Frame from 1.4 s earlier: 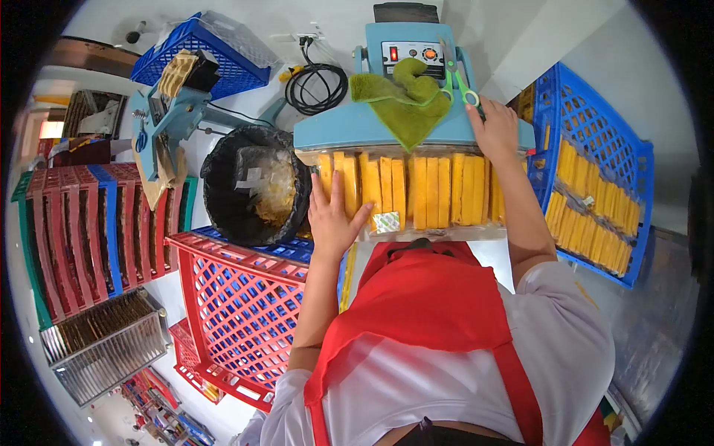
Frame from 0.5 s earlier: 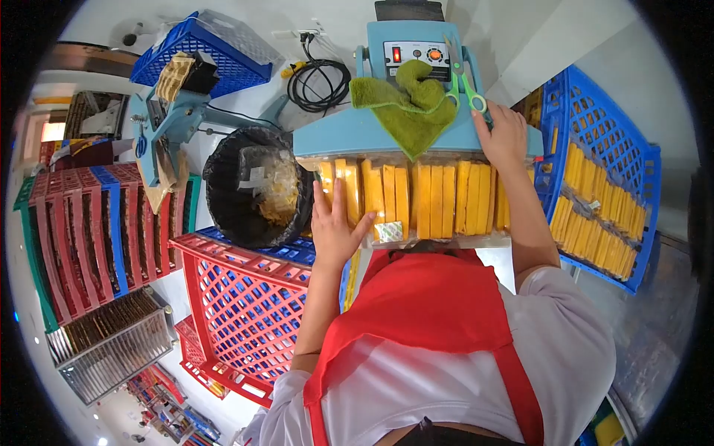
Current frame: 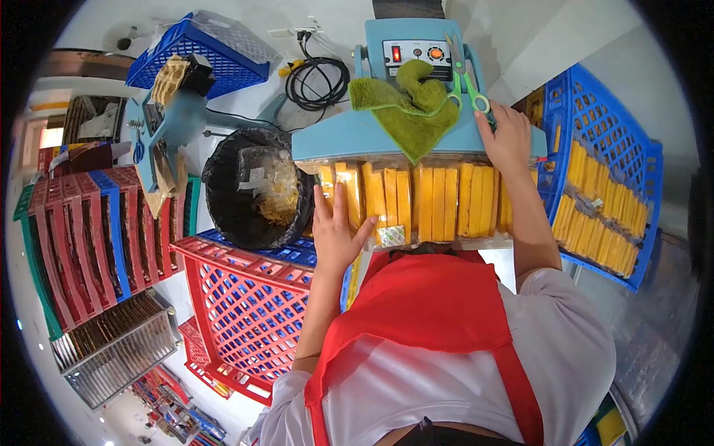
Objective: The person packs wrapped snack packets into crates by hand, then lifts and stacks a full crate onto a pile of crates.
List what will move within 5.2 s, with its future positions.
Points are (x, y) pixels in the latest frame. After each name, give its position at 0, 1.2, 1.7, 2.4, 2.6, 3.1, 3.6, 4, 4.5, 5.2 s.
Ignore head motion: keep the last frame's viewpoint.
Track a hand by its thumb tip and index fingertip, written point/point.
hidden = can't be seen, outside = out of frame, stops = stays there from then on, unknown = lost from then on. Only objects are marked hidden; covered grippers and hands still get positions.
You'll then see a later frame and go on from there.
bunch of yellow snack packets: (377, 200) (377, 200) (377, 200) (377, 200) (341, 196) (336, 196) (327, 206) (329, 229) (339, 219) (340, 220)
right hand: (482, 113)/(492, 103) (395, 216)/(396, 190) (368, 213)/(376, 178) (411, 202)/(425, 165) (367, 213)/(381, 174) (359, 209)/(391, 160) (361, 199)/(385, 167) (363, 221)/(388, 180) (365, 224)/(392, 183) (359, 198)/(359, 178)

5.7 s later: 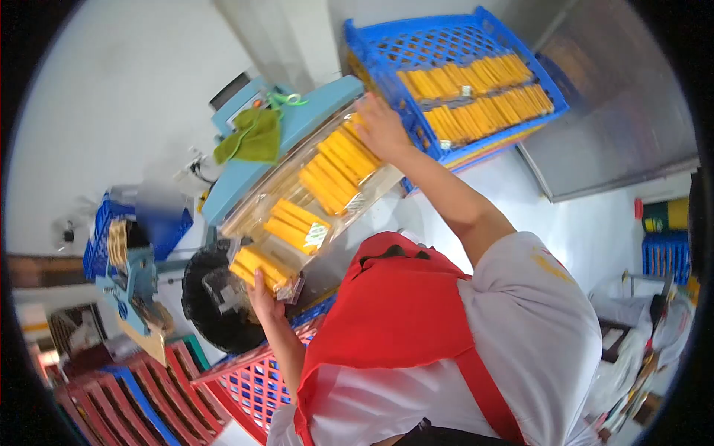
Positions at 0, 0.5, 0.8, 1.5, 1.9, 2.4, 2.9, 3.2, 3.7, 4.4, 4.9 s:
bunch of yellow snack packets: (266, 268) (286, 255) (299, 261) (322, 204) (324, 199) (310, 215) (304, 217) (306, 227) (338, 199) (482, 60) (469, 67)
left hand: (258, 271)/(257, 263) (265, 264)/(268, 253) (271, 273)/(275, 261) (284, 229)/(278, 220) (291, 229)/(289, 216) (273, 235)/(286, 221) (269, 237)/(286, 225) (266, 254)/(286, 235) unknown
right hand: (359, 125)/(358, 104) (373, 142)/(366, 115) (396, 149)/(391, 108) (345, 179)/(336, 129) (320, 187)/(321, 152) (308, 207)/(316, 185) (306, 192)/(303, 190) (310, 198)/(307, 193) (336, 188)/(314, 154) (495, 68)/(481, 66) (473, 53)/(453, 62)

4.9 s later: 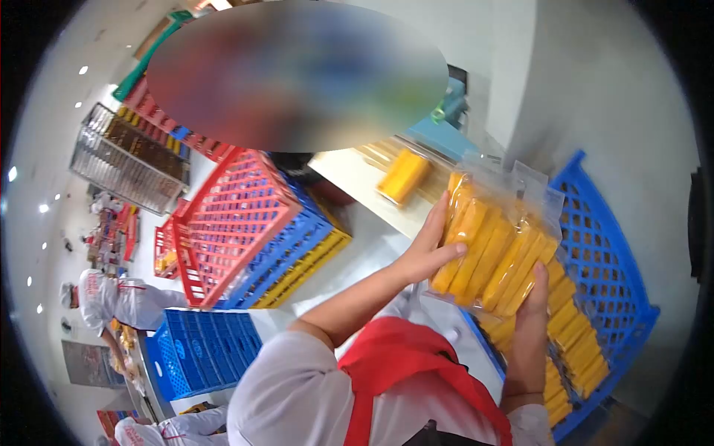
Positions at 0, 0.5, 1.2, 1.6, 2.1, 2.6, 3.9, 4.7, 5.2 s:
bunch of yellow snack packets: (495, 245) (254, 207) (199, 188) (201, 180) (191, 175) (194, 171) (235, 166) stops
single yellow snack packet: (403, 176) (403, 176) (403, 176) (403, 176) (403, 176) (403, 176) (403, 176) (395, 165) (321, 182)
left hand: (461, 250)/(444, 194) (224, 222)/(220, 192) (181, 202)/(188, 195) (180, 189)/(189, 182) (173, 184)/(182, 175) (179, 179)/(186, 172) (214, 183)/(216, 184) (396, 160)/(397, 161) (324, 196)/(334, 182)
right hand: (540, 262)/(524, 244) (269, 200)/(279, 183) (204, 170)/(209, 160) (207, 166)/(212, 156) (195, 163)/(201, 155) (196, 156)/(202, 153) (251, 179)/(256, 180) (397, 172)/(409, 168) (340, 193)/(343, 193)

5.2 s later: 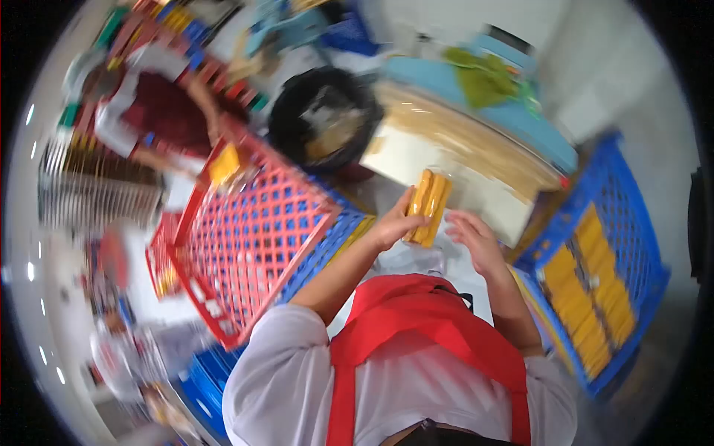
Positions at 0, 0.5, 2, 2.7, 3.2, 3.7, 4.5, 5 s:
single yellow snack packet: (428, 206) (233, 244) (222, 201) stops
left hand: (427, 220)/(417, 190) (229, 238)/(232, 236) (562, 317)/(569, 307) (582, 239)/(580, 215) (590, 227)/(583, 203) (587, 228)/(577, 204) (588, 228)/(585, 207) (592, 203)/(588, 194)
right hand: (460, 220)/(451, 214) (341, 223)/(346, 218) (530, 388)/(528, 385) (609, 291)/(613, 295) (605, 293)/(607, 301) (603, 277)/(603, 282) (605, 270)/(605, 278) (616, 255)/(616, 260)

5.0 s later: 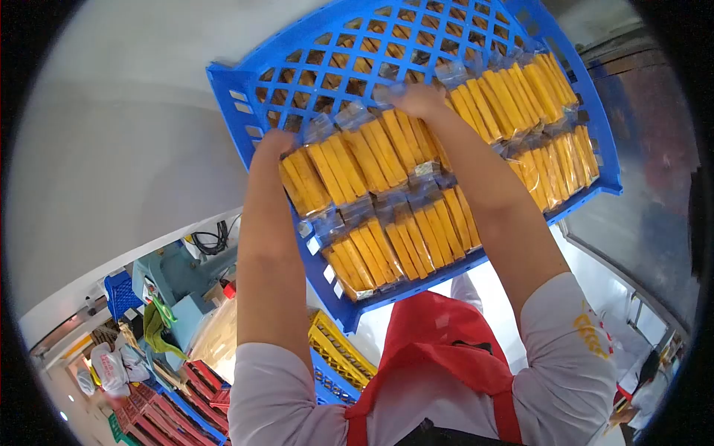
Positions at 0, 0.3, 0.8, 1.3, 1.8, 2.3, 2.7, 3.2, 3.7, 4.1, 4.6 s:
bunch of yellow snack packets: (355, 162) (357, 162) (362, 165) (360, 163) (360, 159) (376, 206) outside outside (295, 445) (280, 428) (251, 414)
left hand: (299, 146)/(289, 144) (299, 148)/(297, 146) (295, 175)/(287, 178) (322, 137)/(316, 138) (324, 165)/(338, 162) (326, 304)/(271, 248) outside outside outside (286, 441)/(286, 432) (253, 425)/(253, 418)
right hand: (397, 99)/(412, 93) (395, 96)/(406, 98) (371, 92)/(372, 101) (385, 155)/(394, 132) (390, 145)/(396, 141) (468, 238)/(437, 183) outside/(327, 443) outside outside/(278, 444) (267, 435)/(268, 427) (241, 417)/(243, 410)

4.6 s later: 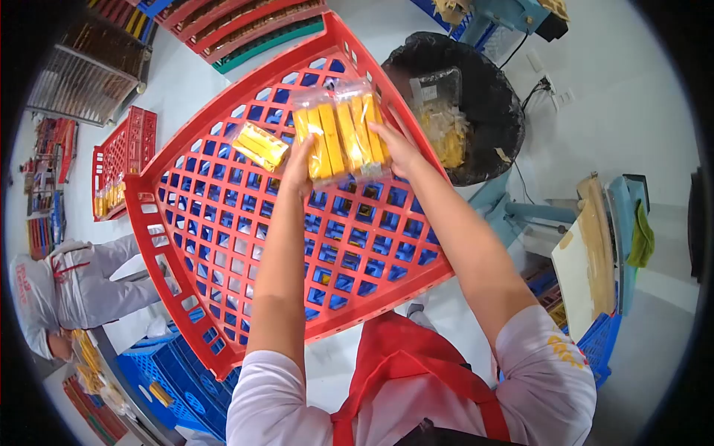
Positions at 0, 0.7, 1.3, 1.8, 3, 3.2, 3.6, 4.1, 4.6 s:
left hand: (310, 135)/(317, 130) (332, 242)/(331, 227) (572, 396)/(582, 388) (592, 376)/(598, 367) (591, 380)/(589, 372) (585, 372)/(588, 359) (590, 370)/(588, 362) (587, 375)/(585, 370) (589, 367)/(582, 363)
right hand: (371, 123)/(362, 122) (479, 292)/(470, 293) (516, 430)/(517, 425) (552, 425)/(554, 423) (577, 386)/(574, 380) (577, 386)/(578, 382) (574, 387)/(574, 390) (585, 387)/(586, 385) (587, 384)/(582, 377)

